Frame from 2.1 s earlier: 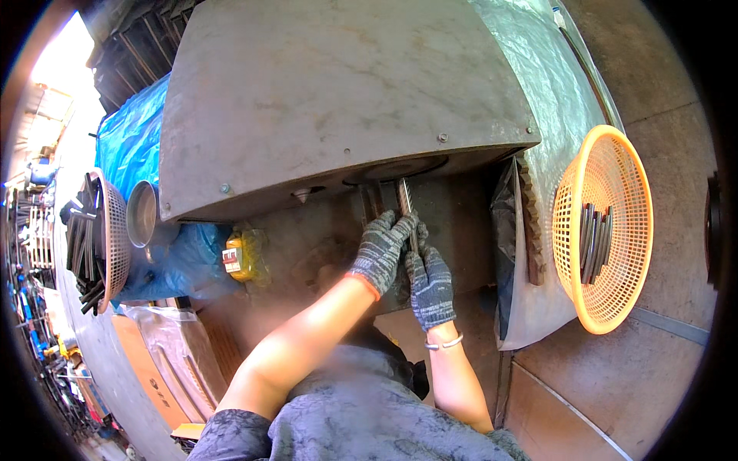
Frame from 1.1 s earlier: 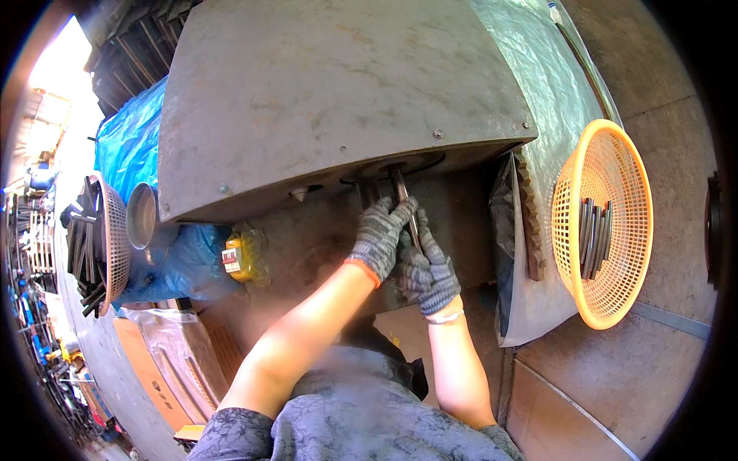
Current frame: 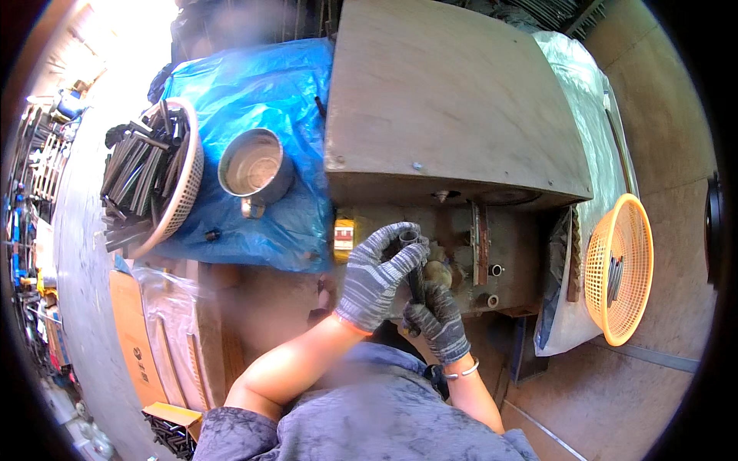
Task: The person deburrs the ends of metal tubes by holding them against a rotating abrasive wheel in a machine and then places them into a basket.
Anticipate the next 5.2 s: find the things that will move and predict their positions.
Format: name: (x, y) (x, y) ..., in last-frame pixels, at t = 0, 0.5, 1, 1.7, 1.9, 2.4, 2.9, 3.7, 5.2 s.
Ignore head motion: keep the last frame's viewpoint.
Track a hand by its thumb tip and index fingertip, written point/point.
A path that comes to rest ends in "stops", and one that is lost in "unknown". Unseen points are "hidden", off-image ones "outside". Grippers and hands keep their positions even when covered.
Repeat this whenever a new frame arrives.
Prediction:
dark metal tube: (415, 272) (355, 266) (320, 260) (291, 260) (288, 254) (252, 232) (243, 235) (216, 231) (188, 227)
left hand: (418, 251)/(417, 231) (349, 234)/(353, 219) (306, 225)/(314, 214) (284, 227)/(293, 217) (276, 219)/(285, 208) (230, 199)/(243, 183) (219, 200)/(229, 184) (192, 198)/(199, 184) (155, 194)/(172, 173)
right hand: (412, 307)/(415, 294) (362, 299)/(365, 290) (330, 301)/(334, 292) (291, 295)/(300, 290) (292, 283)/(302, 278) (263, 270)/(271, 260) (257, 273)/(265, 261) (237, 268)/(243, 258) (212, 263)/(216, 257)

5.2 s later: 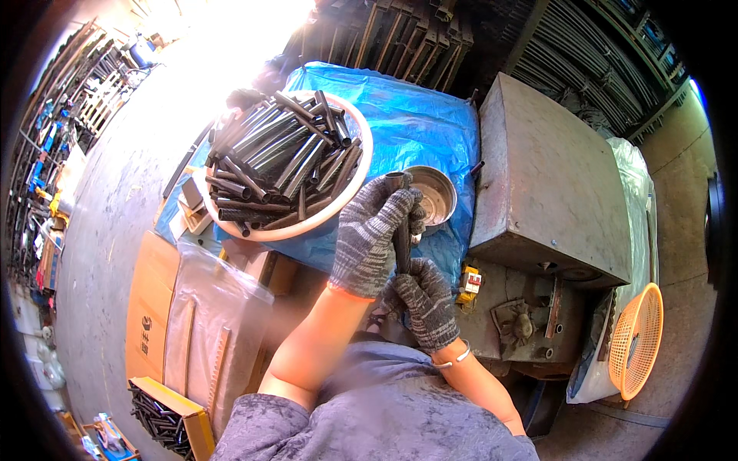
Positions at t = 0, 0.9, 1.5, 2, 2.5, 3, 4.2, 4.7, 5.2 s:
dark metal tube: (401, 237) (417, 232) (432, 222) (430, 223) (427, 225) (383, 236) (367, 251) (410, 238) (402, 254)
left hand: (407, 196)/(411, 181) (425, 211)/(431, 183) (444, 192)/(456, 166) (441, 191)/(453, 167) (434, 193)/(450, 165) (366, 190)/(384, 180) (352, 257)/(360, 235) (395, 237)/(393, 208) (400, 230)/(412, 227)
right hand: (400, 278)/(396, 272) (418, 266)/(404, 254) (434, 264)/(415, 264) (427, 270)/(417, 259) (418, 265)/(411, 260) (390, 282)/(400, 276) (398, 263)/(400, 246) (426, 276)/(434, 257) (418, 306)/(423, 287)

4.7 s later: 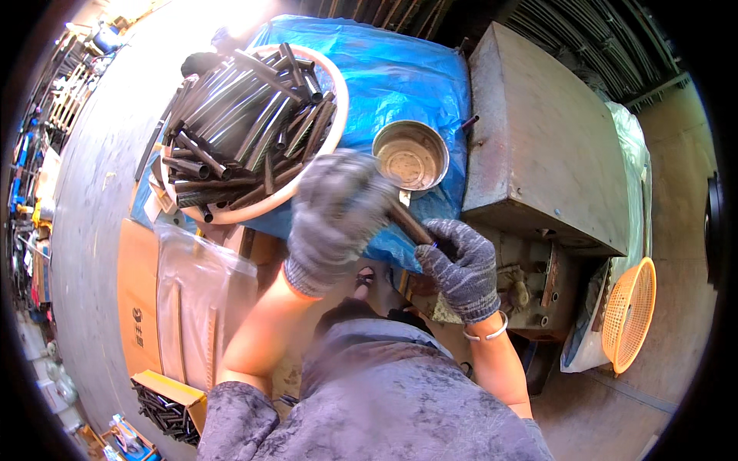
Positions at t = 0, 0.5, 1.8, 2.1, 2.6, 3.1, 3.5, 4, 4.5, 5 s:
dark metal tube: (397, 212) (386, 226) (391, 229) (387, 229) (444, 223) (508, 254) (506, 267) (487, 258) (431, 243) (433, 244)
left hand: (378, 214)/(374, 180) (383, 199)/(397, 194) (390, 213)/(401, 210) (382, 215)/(399, 212) (436, 222)/(457, 215) (503, 248)/(518, 251) (501, 262)/(515, 266) (482, 264)/(493, 257) (431, 250)/(439, 245) (433, 251)/(439, 247)
right hand: (416, 254)/(425, 230) (408, 284)/(413, 262) (401, 285)/(406, 268) (394, 285)/(402, 266) (433, 283)/(449, 264) (479, 300)/(499, 289) (478, 307)/(496, 297) (462, 308)/(481, 295) (425, 293)/(432, 276) (425, 293)/(433, 276)

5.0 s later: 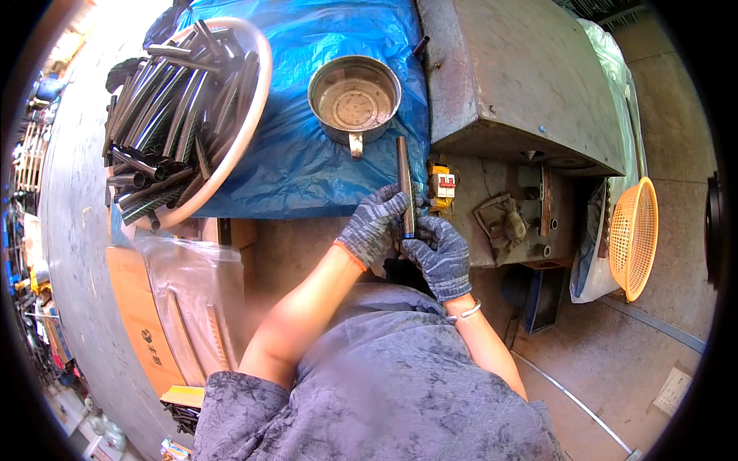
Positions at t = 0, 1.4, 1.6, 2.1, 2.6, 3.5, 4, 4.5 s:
left hand: (407, 196)/(414, 189) (395, 182)/(418, 197) (394, 186)/(421, 196) (392, 192)/(418, 198) (394, 194)/(419, 200) (391, 191)/(419, 200) (395, 193)/(414, 194) (396, 200)/(412, 194)

